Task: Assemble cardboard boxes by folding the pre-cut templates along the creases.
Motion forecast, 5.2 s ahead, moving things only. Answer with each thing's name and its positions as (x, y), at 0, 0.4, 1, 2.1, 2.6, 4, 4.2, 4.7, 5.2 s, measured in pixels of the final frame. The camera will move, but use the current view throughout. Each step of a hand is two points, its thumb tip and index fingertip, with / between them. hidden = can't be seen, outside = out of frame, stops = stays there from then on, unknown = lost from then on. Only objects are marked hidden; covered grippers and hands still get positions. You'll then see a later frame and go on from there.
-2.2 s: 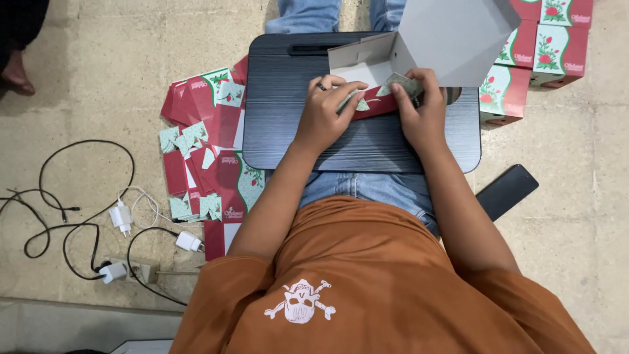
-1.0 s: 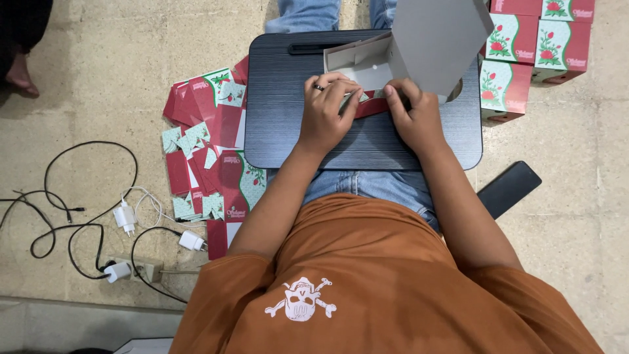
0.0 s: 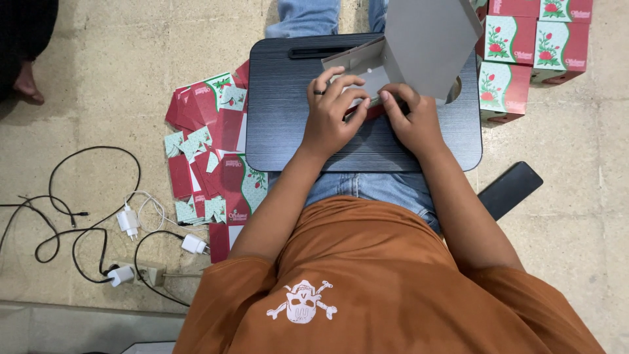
red and mint floral cardboard box: (385, 67) (376, 68) (383, 65) (384, 73) (384, 72) (381, 93) (372, 95) (391, 62) (386, 68)
left hand: (369, 100)/(367, 100) (371, 102)/(368, 107) (368, 108)/(353, 112) (374, 111)/(368, 114) (375, 110)/(371, 115) (346, 89)/(349, 73) (336, 84)/(339, 67) (345, 91)/(338, 56) (379, 137)/(328, 55)
right hand: (384, 92)/(380, 91) (382, 94)/(380, 93) (372, 110)/(380, 97) (378, 92)/(381, 93) (386, 89)/(392, 74) (395, 104)/(400, 79) (399, 125)/(380, 84) (417, 81)/(430, 48) (421, 77)/(436, 48)

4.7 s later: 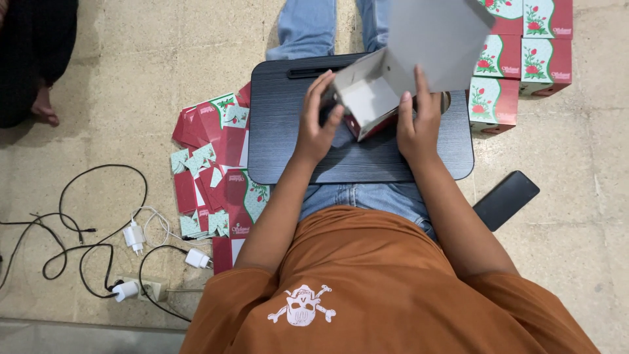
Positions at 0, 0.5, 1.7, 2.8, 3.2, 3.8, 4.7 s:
red and mint floral cardboard box: (383, 81) (378, 86) (365, 101) (379, 106) (387, 93) (381, 88) (381, 105)
left hand: (341, 108)/(333, 76) (375, 150)/(323, 76) (361, 142)/(337, 81) (320, 94)/(337, 95) (344, 60)/(351, 55) (359, 44)/(356, 69) (354, 57)/(354, 67)
right hand: (409, 97)/(419, 67) (412, 94)/(425, 67) (400, 118)/(424, 61) (385, 56)/(397, 80) (404, 40)/(408, 71) (405, 31)/(397, 47) (411, 51)/(403, 73)

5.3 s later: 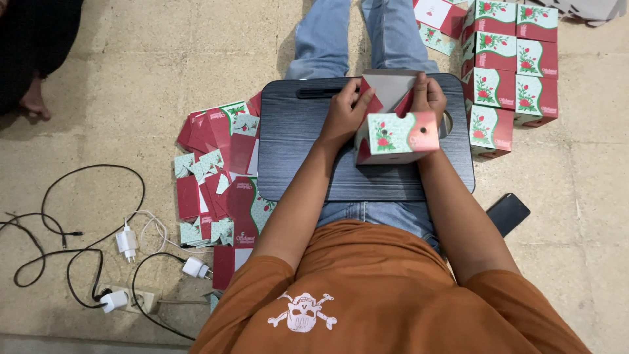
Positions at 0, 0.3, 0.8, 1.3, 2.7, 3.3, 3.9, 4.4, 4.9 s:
red and mint floral cardboard box: (395, 121) (384, 135) (401, 136) (394, 131) (387, 145) (389, 140) (390, 138) (386, 136) (382, 138)
left hand: (376, 90)/(375, 90) (355, 80)/(360, 97) (377, 94)/(369, 113) (372, 91)/(362, 106) (373, 96)/(374, 84) (380, 92)/(373, 77) (384, 92)/(379, 104) (381, 92)/(372, 105) (372, 85)/(373, 102)
right hand: (424, 75)/(413, 92) (418, 81)/(409, 91) (430, 73)/(422, 84) (410, 80)/(409, 92) (399, 91)/(398, 81) (388, 94)/(396, 96) (391, 91)/(402, 101) (401, 82)/(403, 103) (408, 82)/(397, 97)

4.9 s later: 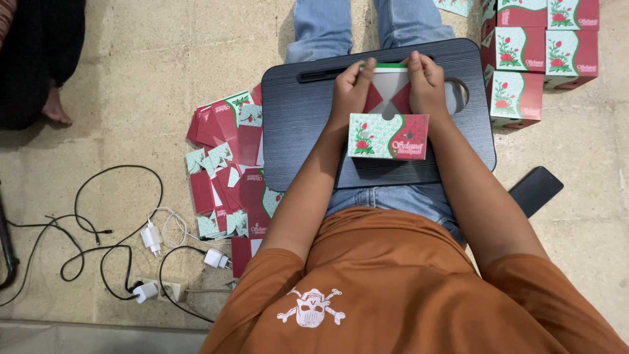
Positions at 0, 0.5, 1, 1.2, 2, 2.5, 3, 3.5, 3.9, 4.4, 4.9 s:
red and mint floral cardboard box: (388, 118) (390, 116) (394, 120) (393, 119) (391, 121) (388, 118) (384, 103) (389, 96) (396, 92) (418, 68) (385, 46)
left hand: (373, 61)/(376, 80) (382, 65)/(378, 78) (381, 66)/(377, 74) (368, 60)/(375, 73) (371, 63)/(377, 69) (362, 59)/(372, 61) (349, 55)/(340, 82) (374, 67)/(380, 53) (365, 60)/(373, 51) (348, 87)/(374, 41) (351, 62)/(380, 50)
right hand: (413, 53)/(403, 71) (404, 59)/(408, 76) (420, 54)/(411, 80) (397, 62)/(408, 81) (423, 56)/(426, 86) (412, 56)/(421, 81) (398, 63)/(403, 75) (393, 77)/(408, 48) (441, 44)/(436, 58) (467, 54)/(482, 47) (417, 70)/(427, 37)

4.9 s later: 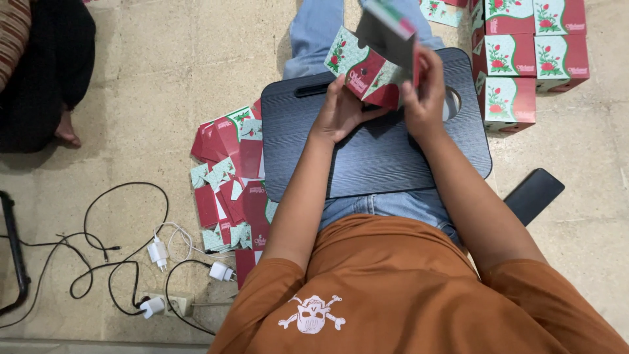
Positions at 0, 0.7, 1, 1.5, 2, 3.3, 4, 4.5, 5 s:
red and mint floral cardboard box: (374, 61) (372, 63) (372, 62) (370, 62) (378, 63) (395, 69) (400, 69) (400, 70) (393, 67)
left hand: (342, 77)/(370, 64) (341, 75)/(370, 66) (339, 75)/(371, 64) (339, 76)/(369, 62) (373, 90)/(322, 43) (398, 111)/(381, 62) (405, 116)/(380, 62) (402, 113)/(377, 63) (403, 111)/(371, 59)
right hand: (404, 82)/(411, 51) (400, 75)/(408, 51) (403, 74)/(409, 50) (403, 73)/(409, 49) (418, 74)/(415, 44) (418, 65)/(417, 49) (429, 62)/(424, 46) (425, 65)/(424, 48) (434, 67)/(413, 43)

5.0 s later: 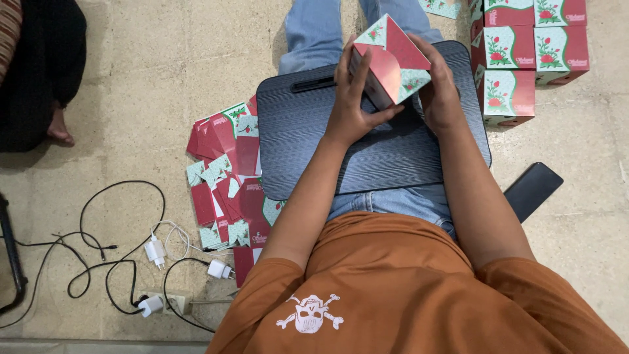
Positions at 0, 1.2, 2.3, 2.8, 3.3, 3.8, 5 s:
red and mint floral cardboard box: (390, 61) (370, 78) (364, 53) (359, 53) (355, 58) (353, 61) (358, 48)
left hand: (401, 106)/(368, 53) (340, 69)/(353, 40) (380, 90)/(344, 53) (376, 87)/(336, 53) (363, 85)/(327, 48) (351, 80)/(327, 41) (343, 73)/(315, 50)
right hand: (433, 60)/(410, 36) (388, 101)/(380, 59) (388, 79)/(407, 45) (388, 83)/(394, 45) (382, 89)/(384, 55) (379, 87)/(374, 54) (360, 103)/(349, 90)

